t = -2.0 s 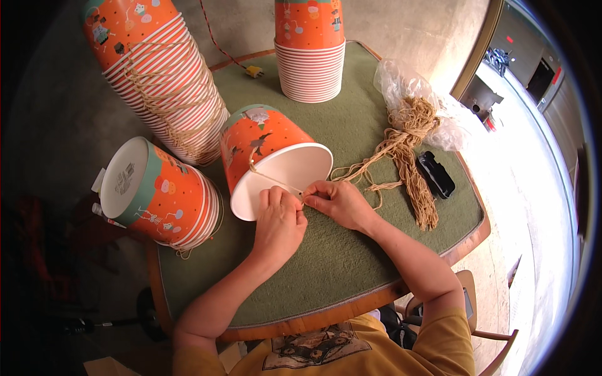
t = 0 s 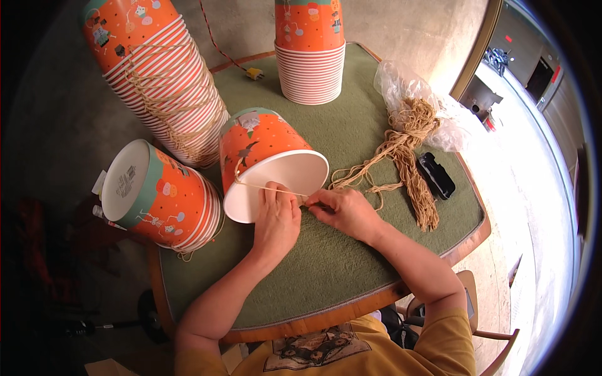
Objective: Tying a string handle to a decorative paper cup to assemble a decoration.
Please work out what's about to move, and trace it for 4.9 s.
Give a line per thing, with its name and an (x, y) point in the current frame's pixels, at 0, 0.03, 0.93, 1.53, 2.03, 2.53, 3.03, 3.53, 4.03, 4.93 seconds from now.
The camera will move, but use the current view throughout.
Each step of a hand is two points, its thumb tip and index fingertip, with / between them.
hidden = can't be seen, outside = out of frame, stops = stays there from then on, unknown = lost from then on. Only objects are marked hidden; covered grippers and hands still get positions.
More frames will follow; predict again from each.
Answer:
orange decorated paper cup: (269, 164) (269, 164) (268, 164) (267, 164) (269, 163) (270, 164) (269, 165) (282, 141) (270, 144) (271, 136)
tan string handle: (269, 189) (269, 189) (269, 188) (267, 187) (269, 187) (271, 188) (268, 193) (292, 148) (299, 142) (302, 131)
left hand: (292, 202)/(287, 192) (292, 201)/(286, 191) (297, 206)/(293, 196) (294, 203)/(292, 198) (294, 203)/(290, 194) (294, 202)/(290, 195) (297, 206)/(291, 198) (296, 200)/(299, 188) (281, 184)/(281, 174) (282, 169)/(281, 162)
right hand: (316, 210)/(313, 202) (316, 210)/(313, 202) (315, 207)/(314, 200) (315, 210)/(312, 203) (314, 211)/(310, 205) (313, 210)/(312, 206) (316, 212)/(311, 207) (319, 200)/(312, 201) (314, 188)/(307, 176) (311, 183)/(304, 174)

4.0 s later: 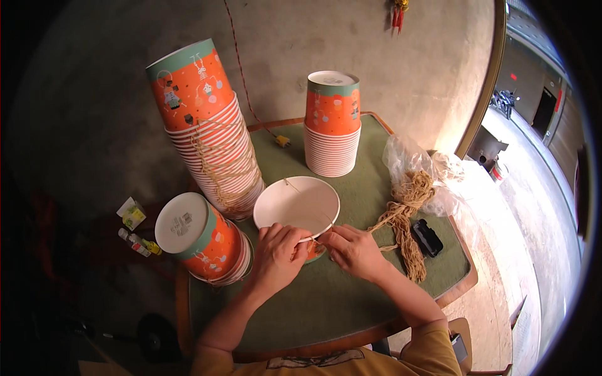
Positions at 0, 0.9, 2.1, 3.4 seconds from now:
orange decorated paper cup: (297, 212) (299, 206) (231, 208) (198, 234)
left hand: (304, 244)/(305, 237) (306, 233)/(306, 228) (159, 207)/(162, 191) (101, 220)/(110, 204)
right hand: (328, 248)/(324, 239) (326, 244)/(321, 237) (283, 179)/(272, 187) (339, 291)/(333, 296)

